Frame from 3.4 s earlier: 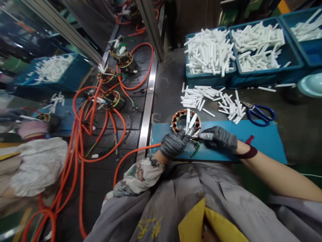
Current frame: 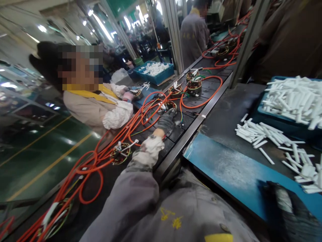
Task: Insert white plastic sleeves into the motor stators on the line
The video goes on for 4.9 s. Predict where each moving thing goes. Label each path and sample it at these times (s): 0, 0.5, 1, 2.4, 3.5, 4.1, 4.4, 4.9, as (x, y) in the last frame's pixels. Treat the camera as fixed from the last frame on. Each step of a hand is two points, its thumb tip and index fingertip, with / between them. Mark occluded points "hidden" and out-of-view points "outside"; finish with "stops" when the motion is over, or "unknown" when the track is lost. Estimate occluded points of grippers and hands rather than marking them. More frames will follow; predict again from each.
copper-wound stator with orange cord: (170, 110) (174, 119) (229, 155) (235, 163) (234, 163) (233, 164) (235, 162) (233, 161)
left hand: (178, 122)/(176, 113) (180, 125)/(175, 121) (210, 153)/(216, 155) (237, 153)/(226, 150) (233, 155)/(230, 156) (246, 165)/(234, 158) (238, 160)/(233, 162) (229, 153)/(228, 146)

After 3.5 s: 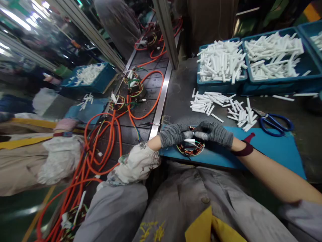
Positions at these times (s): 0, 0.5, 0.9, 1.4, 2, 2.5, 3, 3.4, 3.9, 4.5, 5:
copper-wound stator with orange cord: (191, 143) (192, 143) (192, 141) (190, 142) (190, 142) (196, 141) (190, 139) (182, 134) stops
white plastic sleeve: hidden hidden hidden hidden hidden hidden hidden hidden hidden (201, 132) (193, 138)
left hand: (192, 133)/(193, 134) (204, 136)/(197, 134) (197, 136)/(196, 138) (190, 133)/(188, 126) (191, 142)/(198, 135) (208, 146)/(213, 133) (187, 159)/(188, 133) (194, 147)/(196, 135) (195, 147)/(193, 136) (193, 145)/(192, 135) (192, 145)/(191, 135)
right hand: (194, 134)/(197, 135) (207, 136)/(204, 128) (214, 141)/(211, 138) (202, 145)/(192, 138) (195, 141)/(195, 144) (206, 143)/(206, 140) (192, 146)/(191, 143) (206, 136)/(206, 147) (214, 118)/(217, 116) (205, 136)/(200, 135) (194, 137)/(196, 140)

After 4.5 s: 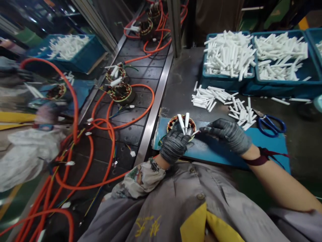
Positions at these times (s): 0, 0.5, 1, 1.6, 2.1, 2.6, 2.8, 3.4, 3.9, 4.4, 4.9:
copper-wound stator with orange cord: (181, 129) (181, 129) (147, 138) (52, 169) (61, 187) stops
copper-wound stator with orange cord: (122, 93) (122, 93) (122, 93) (122, 93) (156, 115) (189, 135) stops
white plastic sleeve: (203, 129) (195, 134) hidden hidden hidden hidden hidden hidden hidden hidden hidden
left hand: (191, 142)/(191, 131) (190, 141)/(191, 131) (165, 137)/(160, 122) (94, 144)/(75, 142) unknown
right hand: (209, 133)/(202, 131) (198, 133)/(197, 136) (215, 146)/(208, 143) (221, 154)/(209, 149) (213, 150)/(206, 146) (214, 147)/(209, 145) (217, 150)/(214, 138) (196, 136)/(192, 136) (201, 138)/(197, 130) (209, 150)/(205, 143) (198, 139)/(192, 135)

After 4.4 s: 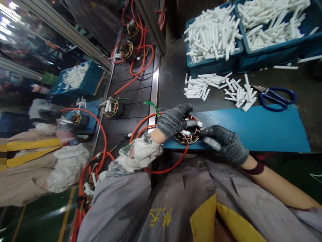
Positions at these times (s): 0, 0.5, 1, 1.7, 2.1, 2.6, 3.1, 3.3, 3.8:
copper-wound stator with orange cord: (188, 130) (188, 128) (189, 129) (187, 125) (184, 123) (179, 123) stops
white plastic sleeve: hidden hidden hidden hidden hidden hidden (213, 115) (213, 120) (194, 125)
left hand: (195, 123)/(191, 113) (186, 128)/(193, 121) (189, 127)/(194, 120) (179, 143)/(186, 115) (182, 135)/(184, 114) (191, 132)/(191, 120) stops
right hand: (206, 139)/(201, 132) (192, 130)/(188, 127) (191, 127)/(192, 126) (186, 144)/(185, 129) (179, 130)/(181, 132) (206, 112)/(205, 114) (219, 113)/(218, 109) (208, 123)/(208, 120) (193, 118)/(202, 135)

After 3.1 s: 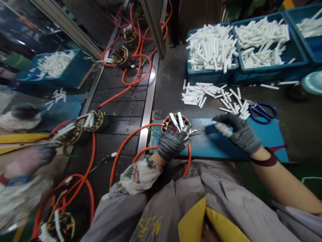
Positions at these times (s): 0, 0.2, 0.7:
white plastic sleeve: (211, 124) (210, 128) (192, 132)
right hand: (217, 122)/(216, 119) (206, 131)/(205, 128) (191, 125)/(198, 143)

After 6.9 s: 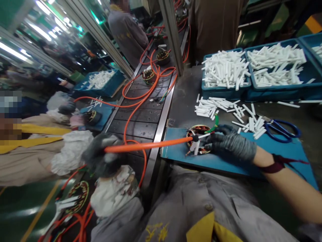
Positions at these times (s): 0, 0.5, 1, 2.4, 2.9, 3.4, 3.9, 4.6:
copper-wound stator with orange cord: (199, 139) (195, 140) (196, 141) (200, 143) (200, 144) (198, 146) (199, 148) (197, 146)
right hand: (212, 142)/(203, 145) (224, 144)/(222, 140) (211, 144)/(207, 135) (214, 139)/(204, 132) (205, 140)/(203, 141) (206, 141)/(203, 134) (209, 138)/(208, 136) (212, 145)/(204, 137)

